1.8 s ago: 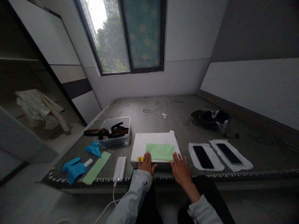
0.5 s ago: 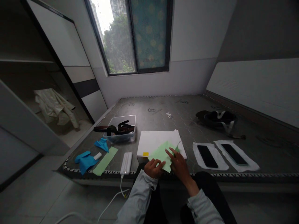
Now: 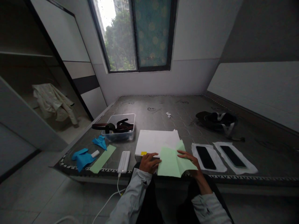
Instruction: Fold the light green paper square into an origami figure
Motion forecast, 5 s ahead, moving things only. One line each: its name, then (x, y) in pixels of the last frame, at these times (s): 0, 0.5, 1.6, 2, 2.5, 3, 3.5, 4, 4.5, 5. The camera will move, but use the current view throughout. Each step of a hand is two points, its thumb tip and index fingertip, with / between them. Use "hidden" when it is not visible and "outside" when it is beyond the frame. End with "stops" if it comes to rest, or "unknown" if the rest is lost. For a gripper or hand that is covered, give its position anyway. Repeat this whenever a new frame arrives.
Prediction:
light green paper square: (174, 161) (175, 161) (164, 150) (164, 148) (163, 146) (163, 146) (164, 146) (165, 146) (162, 146) (159, 148)
left hand: (159, 164)/(160, 160) (159, 164)/(164, 157) (151, 156)/(154, 155) (153, 146)/(151, 149) (152, 145)/(150, 147) (152, 145)/(150, 147) (151, 145)/(150, 139) (152, 145)/(151, 140) (168, 162)/(165, 151) (150, 152)/(144, 146)
right hand: (182, 161)/(178, 156) (182, 158)/(178, 154) (179, 157)/(177, 158) (176, 148)/(178, 154) (175, 146)/(178, 152) (175, 145)/(178, 152) (176, 145)/(179, 148) (166, 157)/(166, 150) (174, 157)/(175, 150) (174, 156)/(172, 150)

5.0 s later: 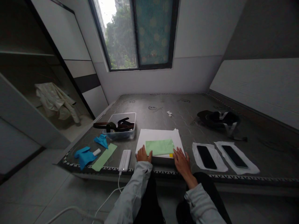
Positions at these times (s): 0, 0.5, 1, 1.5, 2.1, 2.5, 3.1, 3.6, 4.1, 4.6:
left hand: (151, 151)/(145, 145) (155, 157)/(160, 156) (158, 164)/(162, 154) (158, 162)/(161, 154) (153, 155)/(158, 154) (155, 160)/(160, 154) (158, 154)/(158, 153) (151, 155)/(155, 152) (153, 152)/(154, 152) (154, 152)/(156, 153)
right hand: (174, 155)/(173, 150) (176, 154)/(175, 144) (176, 159)/(169, 156) (173, 159)/(170, 156) (173, 155)/(169, 153) (170, 158)/(167, 156) (174, 155)/(173, 155) stops

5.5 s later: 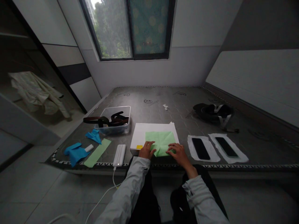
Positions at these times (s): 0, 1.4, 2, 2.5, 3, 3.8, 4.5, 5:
left hand: (154, 150)/(154, 142) (151, 152)/(156, 149) stops
right hand: (167, 150)/(168, 151) (170, 151)/(165, 151) (168, 152)/(165, 151) (170, 151)/(165, 149) (178, 151)/(173, 149) (174, 145)/(173, 146) (170, 145)/(170, 147) (171, 147)/(171, 150)

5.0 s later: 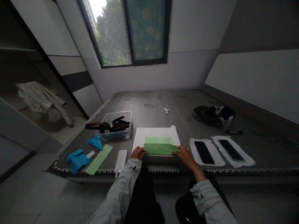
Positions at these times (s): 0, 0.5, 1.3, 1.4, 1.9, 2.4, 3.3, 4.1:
light green paper square: (160, 146) (160, 145) (162, 145) (162, 145) (162, 144) (160, 146) (167, 146) (167, 145)
left hand: (145, 153)/(146, 153) (147, 147)/(144, 143) (149, 145)/(147, 143) (149, 145)/(148, 143) (149, 147)/(149, 142) (150, 151)/(149, 145) (155, 149)/(154, 151) (158, 145)/(155, 146)
right hand: (173, 151)/(173, 154) (174, 147)/(175, 152) (176, 147)/(176, 151) (176, 147)/(176, 151) (156, 156)/(156, 147) (171, 154)/(170, 145) (164, 152)/(163, 154) (165, 151)/(164, 152)

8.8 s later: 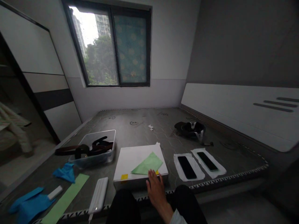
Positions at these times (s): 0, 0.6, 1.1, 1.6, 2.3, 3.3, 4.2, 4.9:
light green paper square: (149, 165) (149, 165) (149, 164) (150, 164) (148, 168) (146, 173) (147, 167) (147, 167)
right hand: (148, 181)/(148, 171) (148, 180)/(147, 172) (150, 181)/(147, 173) (149, 181)/(147, 173) (154, 178)/(149, 174) (155, 173)/(155, 174) (151, 173)/(150, 175) (152, 172)/(151, 169)

